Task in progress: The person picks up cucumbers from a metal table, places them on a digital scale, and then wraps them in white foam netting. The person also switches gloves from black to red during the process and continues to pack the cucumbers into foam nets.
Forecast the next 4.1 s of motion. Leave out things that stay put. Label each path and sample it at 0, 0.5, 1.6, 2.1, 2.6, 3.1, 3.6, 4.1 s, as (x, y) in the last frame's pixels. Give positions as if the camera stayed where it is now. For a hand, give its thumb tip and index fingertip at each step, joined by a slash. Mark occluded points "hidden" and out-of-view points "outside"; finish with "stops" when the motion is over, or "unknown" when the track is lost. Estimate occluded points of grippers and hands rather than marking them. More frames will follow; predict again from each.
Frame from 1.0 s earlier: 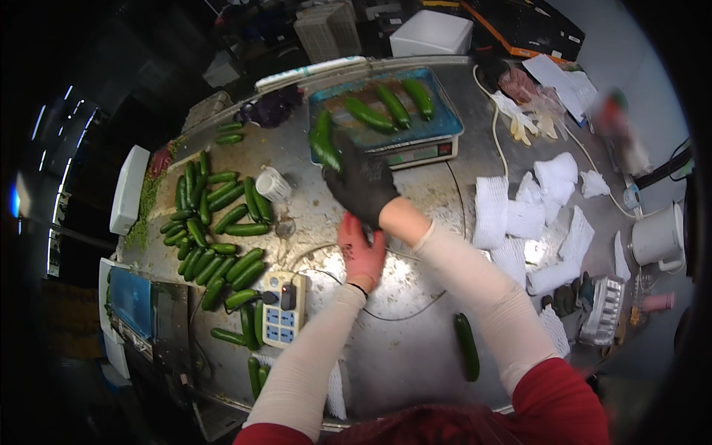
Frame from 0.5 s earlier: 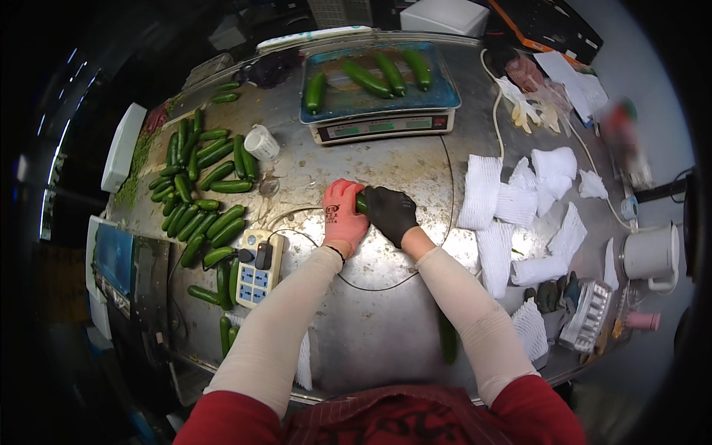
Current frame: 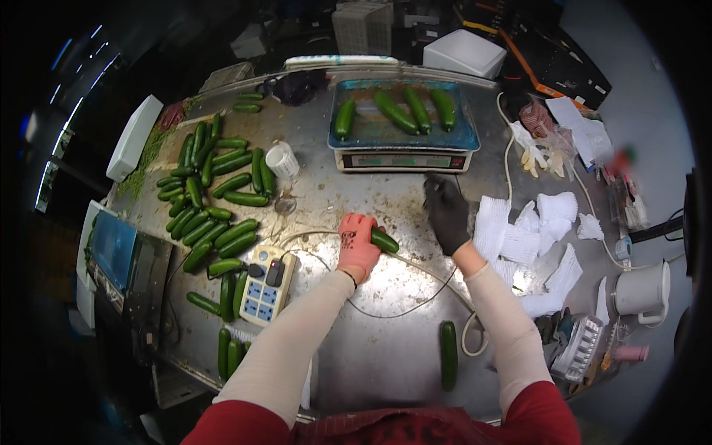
single green cucumber: (376, 237) (379, 236) (290, 197) (292, 200) stops
bunch of four green cucumbers: (399, 112) (399, 112) (377, 111) (403, 114) (448, 301) (417, 404) (396, 426) (388, 417)
left hand: (381, 231)/(375, 228) (390, 232)/(378, 222) (297, 189)/(289, 179) (363, 124)/(346, 118) (414, 307)/(424, 271) (418, 444)/(423, 382) outside/(395, 409) outside/(386, 383)
right hand: (428, 186)/(428, 180) (423, 105)/(428, 99) (377, 129)/(394, 95) (405, 139)/(431, 82) (411, 336)/(470, 264) (390, 420)/(419, 393) outside/(425, 397) outside/(417, 398)

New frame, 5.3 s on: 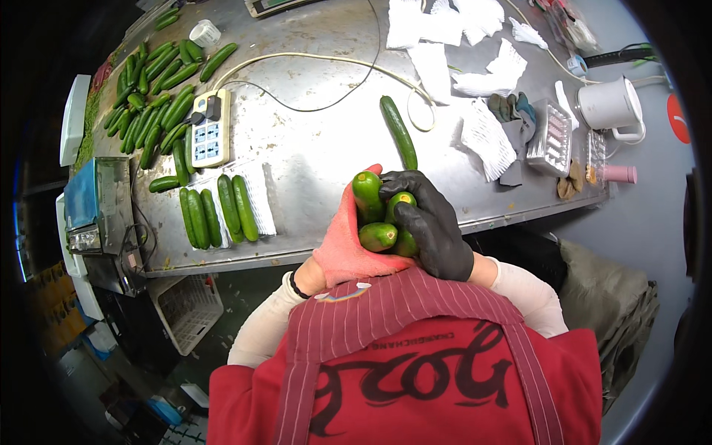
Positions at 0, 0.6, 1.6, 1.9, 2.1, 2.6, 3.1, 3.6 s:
bunch of four green cucumbers: (384, 214) (392, 219) (388, 221) (384, 218) (381, 218) (387, 217) (376, 200) (336, 190)
left hand: (406, 264)/(379, 168) (407, 267)/(388, 173) (405, 266)/(389, 173) (403, 265)/(388, 173) (403, 267)/(387, 173) (403, 263)/(392, 178) (391, 238)/(390, 190) (308, 189)/(347, 166)
right hand: (404, 209)/(386, 193) (410, 201)/(398, 173) (408, 228)/(385, 220) (401, 232)/(375, 208) (399, 237)/(371, 204) (401, 191)/(385, 174) (380, 181)/(371, 159) (356, 149)/(360, 127)

